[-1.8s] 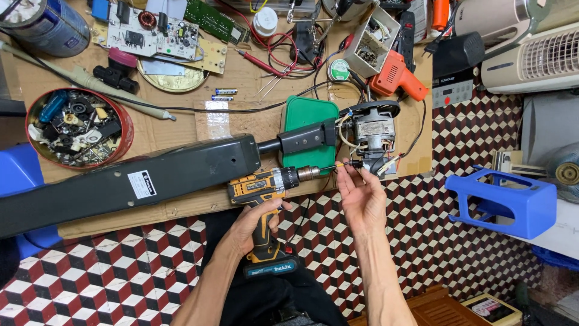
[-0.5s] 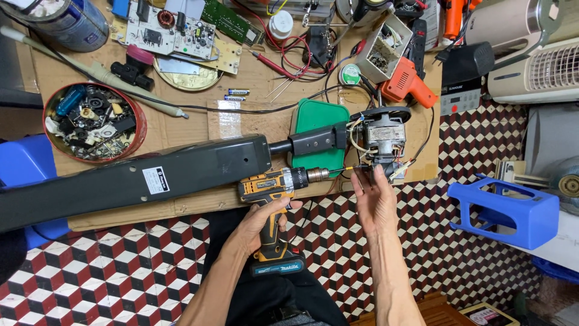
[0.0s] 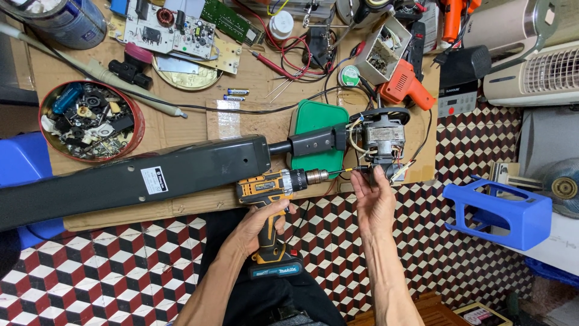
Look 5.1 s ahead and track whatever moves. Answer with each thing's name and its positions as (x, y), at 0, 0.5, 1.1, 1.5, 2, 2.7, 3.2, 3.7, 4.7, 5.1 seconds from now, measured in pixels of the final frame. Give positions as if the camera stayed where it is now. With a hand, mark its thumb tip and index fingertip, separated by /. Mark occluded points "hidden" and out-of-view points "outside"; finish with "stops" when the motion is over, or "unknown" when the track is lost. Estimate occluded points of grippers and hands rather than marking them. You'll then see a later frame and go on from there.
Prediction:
yellow and black cordless drill: (268, 204) (270, 206) (266, 206) (266, 205) (269, 204) (269, 213) (271, 201) (272, 199) (254, 164) (248, 141)
exposed fan motor on a dark stand: (383, 139) (383, 139) (382, 137) (382, 139) (386, 140) (383, 133) (382, 129) (383, 121) (376, 122) (371, 114)
left hand: (285, 204)/(291, 202) (287, 205)/(290, 209) (286, 209)/(296, 198) (286, 206)/(297, 199) (289, 208)/(293, 210) (286, 213)/(297, 203) (287, 195)/(299, 188) (293, 194)/(304, 186) (278, 159)/(284, 158) (275, 139)/(282, 145)
right hand: (378, 170)/(371, 168) (379, 169)/(373, 169) (380, 165)/(373, 168) (381, 169)/(373, 170) (380, 174)/(372, 169) (381, 162)/(373, 165) (383, 136)/(375, 148) (384, 130)/(379, 144) (376, 118)/(366, 136) (373, 111)/(360, 132)

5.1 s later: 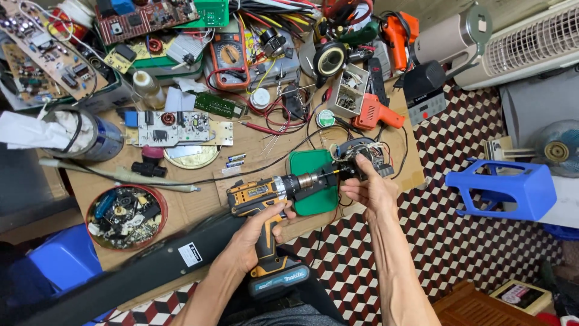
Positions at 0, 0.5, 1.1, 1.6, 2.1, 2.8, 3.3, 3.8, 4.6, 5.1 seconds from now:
yellow and black cordless drill: (261, 211) (259, 207) (258, 202) (253, 202) (255, 201) (256, 205) (255, 205) (235, 188) (224, 158) (253, 155)
left hand: (282, 205)/(290, 206) (279, 198)/(287, 199) (284, 192)/(290, 193) (283, 191)/(289, 192) (283, 192)/(290, 192) (283, 195)/(291, 195) (282, 195)/(290, 194) (263, 190)/(264, 195) (239, 148)/(241, 155) (286, 155)/(288, 151)
right hand: (360, 158)/(357, 174) (372, 168)/(380, 173) (354, 172)/(366, 136) (351, 169)/(365, 136) (351, 169)/(366, 137) (350, 167)/(367, 137) (349, 167)/(367, 137) (350, 172)/(365, 143) (354, 189)/(373, 167) (394, 192)/(401, 180)

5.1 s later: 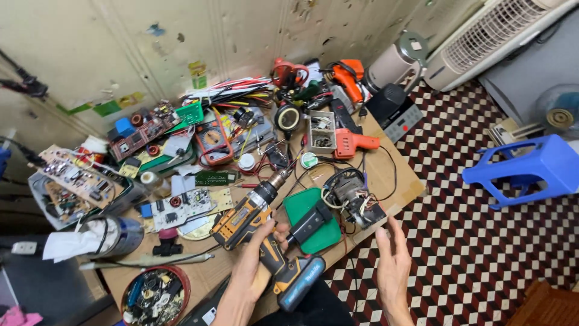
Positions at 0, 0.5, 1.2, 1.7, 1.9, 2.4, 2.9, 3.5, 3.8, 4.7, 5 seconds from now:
yellow and black cordless drill: (256, 232) (450, 227) (435, 179) (428, 180) (429, 177) (403, 190) stops
exposed fan motor on a dark stand: (353, 196) (353, 196) (353, 196) (353, 196) (353, 196) (353, 196) (353, 196) (353, 196) (353, 196) (368, 209) (365, 208)
purple-handled screwdriver: hidden (427, 162) (385, 176) (435, 174) (466, 172) (348, 258) (331, 262) (328, 258) (329, 257) (329, 255) (322, 255)
left hand: (270, 224)/(276, 221) (485, 235)/(475, 232) (392, 191)/(384, 182) (423, 183)/(411, 188) (467, 190)/(451, 193) (346, 268)/(339, 267) (324, 282)/(319, 274) (316, 274)/(312, 272) (315, 272)/(311, 271) (303, 261)/(309, 265) (303, 262)/(307, 263)
right hand: (379, 231)/(390, 219) (430, 257)/(442, 230) (436, 196)/(453, 172) (429, 197)/(437, 171) (437, 195)/(441, 176) (379, 240)/(362, 241) (352, 234)/(350, 227) (352, 231)/(350, 228) (353, 231)/(351, 227) (378, 213)/(394, 199) (366, 216)/(377, 197)

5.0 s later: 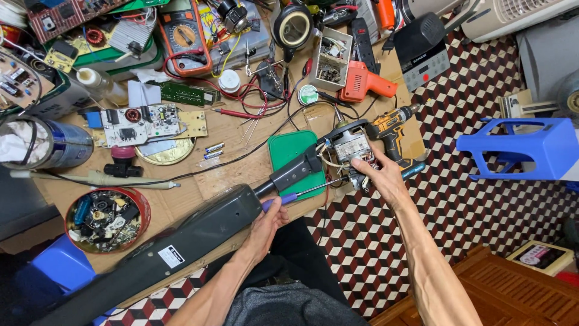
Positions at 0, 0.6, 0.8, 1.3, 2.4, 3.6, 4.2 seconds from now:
purple-handled screwdriver: (299, 195) (303, 196) (303, 201) (300, 202) (306, 205) (304, 200) (313, 202)
left hand: (277, 201)/(281, 200) (274, 198)/(282, 215) (285, 208)/(289, 214) (293, 210)/(288, 208) (294, 206)/(300, 211) (288, 207)/(288, 207) (288, 202)/(291, 209)
right hand: (354, 163)/(367, 141) (353, 163)/(367, 143) (354, 164)/(369, 145) (353, 162)/(368, 147) (361, 162)/(370, 147) (395, 183)/(381, 184) (335, 185)/(326, 188)

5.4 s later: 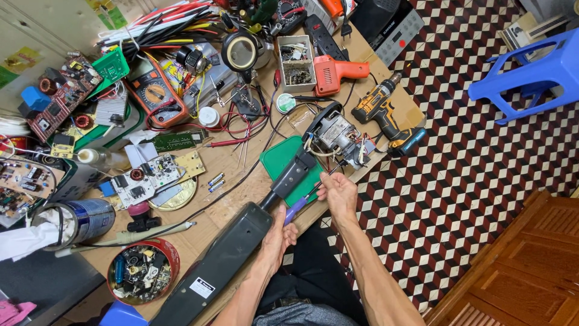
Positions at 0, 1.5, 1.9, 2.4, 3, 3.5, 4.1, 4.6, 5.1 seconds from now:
exposed fan motor on a dark stand: (337, 136) (337, 136) (337, 136) (337, 136) (337, 127) (348, 119) (349, 112) (348, 108) (343, 109)
purple-handled screwdriver: (307, 197) (309, 193) (307, 193) (306, 191) (304, 191) (311, 185) (313, 180) (312, 179) (307, 183)
left hand: (282, 209)/(291, 220) (282, 210)/(291, 214) (285, 214)/(289, 216) (287, 215)/(289, 213) (282, 213)/(287, 209) (285, 205)/(288, 200) (289, 202)/(296, 198) (287, 196)/(297, 193) (306, 182)/(305, 172)
right hand: (322, 175)/(321, 182) (321, 171)/(323, 176) (322, 172)/(316, 176) (319, 167)/(319, 173) (344, 136)/(356, 112) (337, 125)/(344, 125) (334, 116)/(353, 125) (332, 113)/(352, 121) (328, 115)/(347, 123)

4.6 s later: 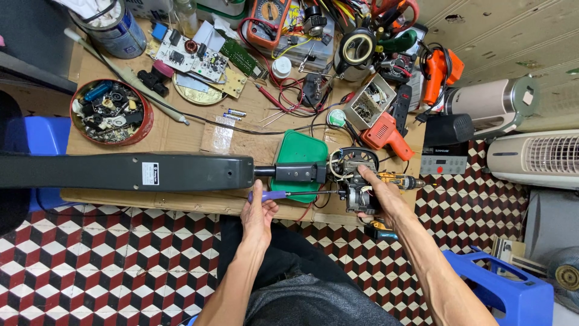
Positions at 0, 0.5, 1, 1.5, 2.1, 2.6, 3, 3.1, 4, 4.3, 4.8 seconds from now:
left hand: (258, 184)/(264, 190) (288, 191)/(291, 183) (297, 183)/(298, 184) (306, 186)/(312, 180) (311, 182)/(316, 179) (315, 182)/(315, 189) (318, 188)/(321, 184) (319, 188)/(321, 186) (324, 189)/(322, 185) stops
right hand: (361, 169)/(360, 190) (358, 166)/(356, 186) (357, 161)/(354, 179) (357, 161)/(354, 179) (356, 164)/(354, 181) stops

